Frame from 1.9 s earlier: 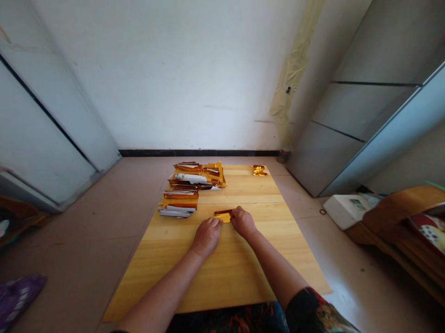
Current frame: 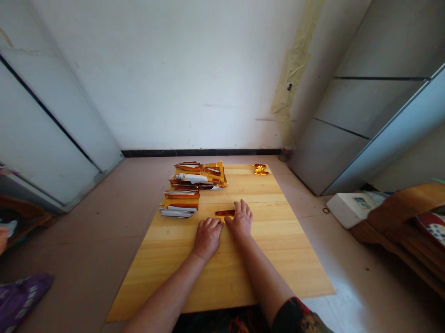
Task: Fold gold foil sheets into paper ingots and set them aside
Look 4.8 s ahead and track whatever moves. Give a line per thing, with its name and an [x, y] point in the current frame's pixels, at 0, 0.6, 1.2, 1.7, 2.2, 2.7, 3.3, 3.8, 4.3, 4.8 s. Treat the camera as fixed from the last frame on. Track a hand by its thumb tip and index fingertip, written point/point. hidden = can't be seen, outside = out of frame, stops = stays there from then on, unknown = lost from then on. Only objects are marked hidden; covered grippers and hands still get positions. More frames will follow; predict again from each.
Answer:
left hand: [219, 228]/[224, 224] [219, 228]/[224, 225] [217, 227]/[224, 220] [215, 228]/[223, 220] [214, 227]/[221, 212] [213, 226]/[219, 211] [219, 222]/[219, 208] [224, 217]/[225, 208] [223, 211]/[225, 207] [223, 213]/[226, 207]
right hand: [229, 216]/[235, 203] [245, 215]/[240, 214] [236, 219]/[231, 221] [240, 214]/[235, 209] [239, 218]/[234, 216] [234, 220]/[232, 220] [243, 219]/[236, 213] [240, 218]/[235, 222] [239, 216]/[235, 217] [239, 221]/[235, 217]

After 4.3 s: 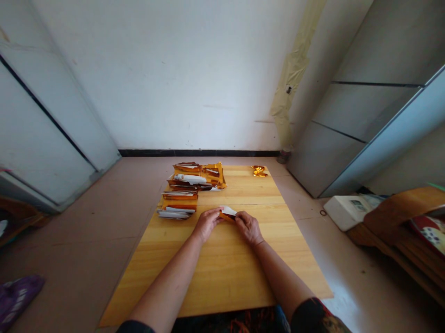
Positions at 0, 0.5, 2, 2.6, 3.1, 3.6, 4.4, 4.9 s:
gold foil sheet with white back: [228, 215] [229, 217] [228, 221] [227, 221] [227, 225] [227, 225] [228, 225] [231, 225]
left hand: [221, 213]/[224, 209] [222, 215]/[224, 209] [218, 231]/[223, 218] [214, 226]/[220, 223] [213, 226]/[219, 228] [220, 231]/[217, 230] [221, 234]/[226, 233] [222, 233]/[230, 229]
right hand: [237, 218]/[234, 219] [237, 223]/[233, 218] [235, 228]/[230, 224] [238, 229]/[234, 227] [239, 236]/[233, 233] [233, 240]/[234, 236] [236, 230]/[235, 230] [238, 217]/[233, 207]

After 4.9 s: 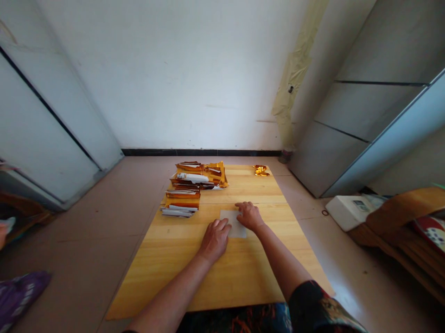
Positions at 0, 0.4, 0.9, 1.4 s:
right hand: [240, 215]/[235, 205] [238, 217]/[235, 211] [236, 217]/[233, 210] [235, 218]/[232, 220]

